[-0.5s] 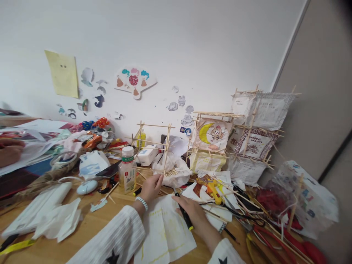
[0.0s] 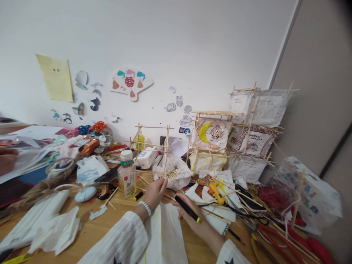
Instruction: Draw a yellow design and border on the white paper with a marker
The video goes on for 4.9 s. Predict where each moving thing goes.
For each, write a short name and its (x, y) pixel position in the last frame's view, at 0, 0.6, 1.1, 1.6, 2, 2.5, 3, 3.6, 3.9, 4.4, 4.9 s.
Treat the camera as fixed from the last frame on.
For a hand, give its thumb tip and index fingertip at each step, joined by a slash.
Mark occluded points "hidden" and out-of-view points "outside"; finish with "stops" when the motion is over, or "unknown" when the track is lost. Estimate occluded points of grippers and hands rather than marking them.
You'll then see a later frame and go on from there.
white paper with yellow drawing: (164, 236) (165, 235) (183, 216) (190, 198) (174, 221) (164, 240) (169, 246) (170, 248) (172, 248) (171, 250) (172, 253)
black marker with yellow end: (188, 209) (181, 217) (200, 201) (211, 194) (206, 196) (192, 204) (199, 200) (197, 201) (200, 200) (192, 203) (191, 204)
left hand: (167, 180)/(164, 189) (168, 182)/(165, 190) (170, 184)/(168, 192) (181, 196)/(178, 197) (167, 203)/(169, 205) (164, 197)/(160, 208) (174, 211)/(167, 209) (177, 214)/(170, 210) (175, 207)/(171, 209) (170, 211)/(170, 210) (170, 212)/(170, 210)
right hand: (180, 207)/(177, 196) (179, 219)/(170, 208) (196, 192)/(196, 185) (208, 191)/(211, 182) (198, 193)/(199, 187) (185, 203)/(184, 196) (191, 195)/(187, 190) (187, 198)/(188, 205) (191, 195)/(190, 203) (181, 201)/(183, 207) (180, 204)/(181, 209)

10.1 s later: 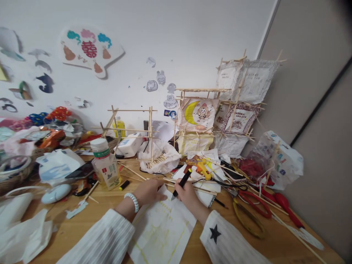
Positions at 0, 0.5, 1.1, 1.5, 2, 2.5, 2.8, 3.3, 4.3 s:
white paper with yellow drawing: (162, 230) (162, 215) (176, 199) (176, 190) (170, 187) (161, 197) (161, 195) (156, 193) (157, 193)
black marker with yellow end: (182, 183) (187, 183) (197, 180) (199, 176) (192, 184) (184, 185) (197, 180) (185, 186) (182, 189)
left hand: (164, 198)/(162, 191) (167, 183)/(165, 186) (158, 174)/(167, 194) unknown
right hand: (175, 184)/(176, 190) (180, 178)/(176, 172) (189, 169)/(188, 164) (191, 172)/(191, 162) (184, 175)/(182, 171) (176, 181)/(174, 175) (188, 171)/(185, 167) (171, 194)/(175, 198) (170, 199)/(172, 201)

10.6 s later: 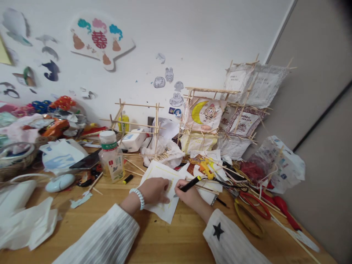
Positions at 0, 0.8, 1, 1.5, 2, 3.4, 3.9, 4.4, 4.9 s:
black marker with yellow end: (189, 185) (189, 185) (188, 185) (188, 186) (188, 187) (197, 186) (196, 187) stops
right hand: (177, 189)/(177, 193) (176, 190)/(176, 193) (176, 190)/(176, 193) (176, 190)/(176, 193) (176, 189)/(176, 193) (187, 174)/(185, 171) (183, 184)/(183, 188) (183, 186)/(184, 190) (183, 187)/(184, 190)

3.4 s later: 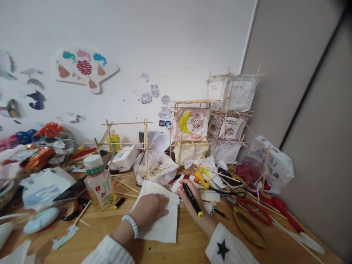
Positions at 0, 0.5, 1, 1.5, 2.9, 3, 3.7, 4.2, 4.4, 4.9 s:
right hand: (180, 188)/(179, 185) (178, 199)/(179, 203) (179, 202)/(180, 205) (180, 202)/(181, 206) (180, 199)/(180, 204) stops

